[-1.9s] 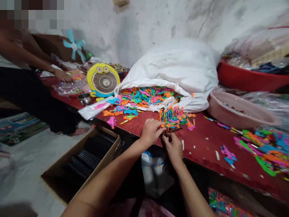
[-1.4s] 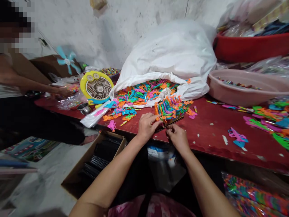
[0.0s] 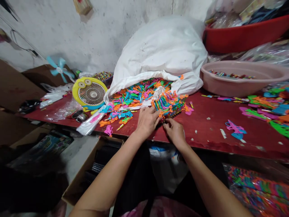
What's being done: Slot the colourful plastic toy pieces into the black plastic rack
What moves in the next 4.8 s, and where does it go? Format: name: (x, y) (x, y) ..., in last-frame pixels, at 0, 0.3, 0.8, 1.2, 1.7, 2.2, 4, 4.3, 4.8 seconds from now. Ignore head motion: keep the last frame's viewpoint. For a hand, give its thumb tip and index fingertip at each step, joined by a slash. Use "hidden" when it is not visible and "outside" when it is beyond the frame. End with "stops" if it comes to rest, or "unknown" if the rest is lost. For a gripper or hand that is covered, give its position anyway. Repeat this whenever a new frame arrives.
black plastic rack filled with toys: (169, 108) (170, 107) (170, 104) (167, 104) (162, 111) (164, 120) (169, 118) (169, 118) (165, 117)
left hand: (161, 117)/(161, 113) (163, 115)/(161, 115) (163, 114)/(161, 117) (156, 114)/(156, 112) (171, 139)/(166, 129) (179, 149)/(179, 142) (179, 150)/(182, 140) (177, 150)/(181, 139) (175, 147)/(180, 137)
right hand: (165, 124)/(163, 121) (166, 123)/(163, 122) (165, 121)/(164, 120) (164, 118)/(166, 119) (170, 121)/(174, 125) (179, 132)/(187, 140) (179, 130)/(177, 131) (177, 127)/(172, 127) (174, 126)/(173, 128)

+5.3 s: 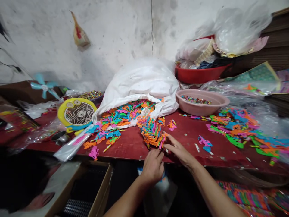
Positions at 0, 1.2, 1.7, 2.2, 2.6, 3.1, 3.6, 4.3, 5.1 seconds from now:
green and pink plastic toy guns: hidden (222, 131) (215, 129) (197, 130) (176, 128) stops
orange and pink plastic toy guns: hidden hidden hidden hidden (239, 130) (234, 132) (188, 139) (173, 131) (160, 129)
left hand: (163, 164)/(166, 151) (174, 162)/(166, 145) (180, 147)/(175, 136) (176, 151)/(178, 145) (173, 155)/(174, 150) (173, 156)/(175, 151) (183, 155)/(179, 143) (146, 144)/(146, 141) (138, 142)/(132, 134)
right hand: (163, 144)/(160, 133) (231, 144)/(230, 140) (219, 133)/(216, 130) (198, 134)/(197, 134) (241, 134)/(240, 128) (242, 135)/(240, 134) (199, 138)/(199, 143) (169, 135)/(171, 140) (162, 135)/(165, 139)

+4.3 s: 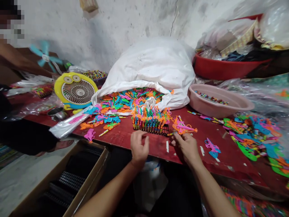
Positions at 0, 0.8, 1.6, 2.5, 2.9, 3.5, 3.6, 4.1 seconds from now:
black plastic rack filled with toys: (150, 122) (150, 123) (145, 119) (149, 127) (150, 128) (146, 123) stops
green and pink plastic toy guns: (182, 125) (182, 125) (182, 125) (182, 125) (182, 125) (191, 134) (195, 138) (197, 143)
orange and pink plastic toy guns: (182, 128) (166, 124) hidden (173, 129) (173, 129) hidden hidden hidden
left hand: (146, 136)/(147, 133) (137, 133)/(132, 123) (172, 119)/(169, 119) (163, 127)/(164, 128) (162, 132)/(165, 126) (148, 139)/(141, 133) (144, 138)/(138, 132) (149, 138)/(133, 125)
right hand: (174, 132)/(175, 138) (165, 130)/(167, 135) unknown

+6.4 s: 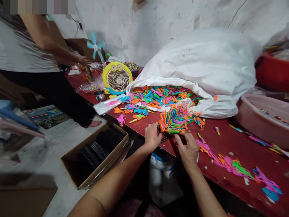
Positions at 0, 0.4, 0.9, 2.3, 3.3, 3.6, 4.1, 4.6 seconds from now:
orange and green plastic toy guns: (180, 133) (172, 133) (177, 134) (185, 126) (176, 128) (177, 127) (173, 128) (192, 135)
left hand: (161, 133)/(160, 125) (160, 134)/(160, 126) (162, 132)/(160, 129) (182, 129)/(182, 128) (180, 124)/(180, 124) (178, 127)/(180, 125) (175, 124)/(176, 124) (166, 139)/(171, 136)
right hand: (176, 135)/(177, 135) (172, 136)/(175, 134) (176, 137)/(177, 138) (187, 130)/(188, 127) (175, 133)/(175, 130) (174, 131)/(172, 130) (171, 131)/(171, 128) (188, 137)/(187, 139)

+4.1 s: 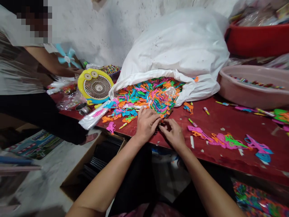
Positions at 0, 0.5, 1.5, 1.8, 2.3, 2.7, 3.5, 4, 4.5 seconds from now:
orange and green plastic toy guns: (163, 121) (181, 123) (186, 124) (188, 124) (195, 126) (199, 134) (210, 148) (199, 156) (199, 157)
left hand: (161, 118)/(162, 117) (158, 136)/(161, 131) (170, 139)/(173, 134) (184, 137)/(184, 135) (186, 135)/(186, 132) (191, 141)/(188, 137) (198, 152)/(194, 147) (190, 153)/(190, 148) (190, 154)/(192, 151)
right hand: (161, 126)/(161, 122) (178, 127)/(178, 129) (187, 127)/(187, 129) (189, 127)/(188, 129) (195, 128)/(194, 128) (201, 138)/(204, 125) (213, 150)/(208, 145) (201, 151)/(198, 150) (200, 151)/(198, 153)

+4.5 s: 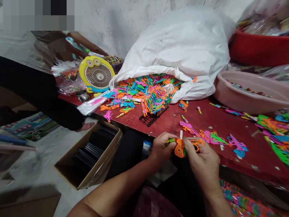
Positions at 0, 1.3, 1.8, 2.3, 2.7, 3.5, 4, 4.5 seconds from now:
black plastic rack filled with toys: (154, 105) (154, 105) (159, 102) (158, 105) (157, 103) (156, 103) (156, 103) (161, 107)
orange and green plastic toy guns: (184, 147) (172, 135) (192, 107) (191, 109) stops
left hand: (177, 143)/(179, 141) (173, 140)/(172, 135) (166, 105)/(164, 101) (162, 103)/(163, 103) (162, 108)/(161, 101) (148, 116)/(149, 115) (150, 128)/(151, 122) (170, 138)/(167, 126)
right hand: (185, 139)/(183, 142) (173, 138)/(172, 133) (190, 108)/(197, 113) unknown

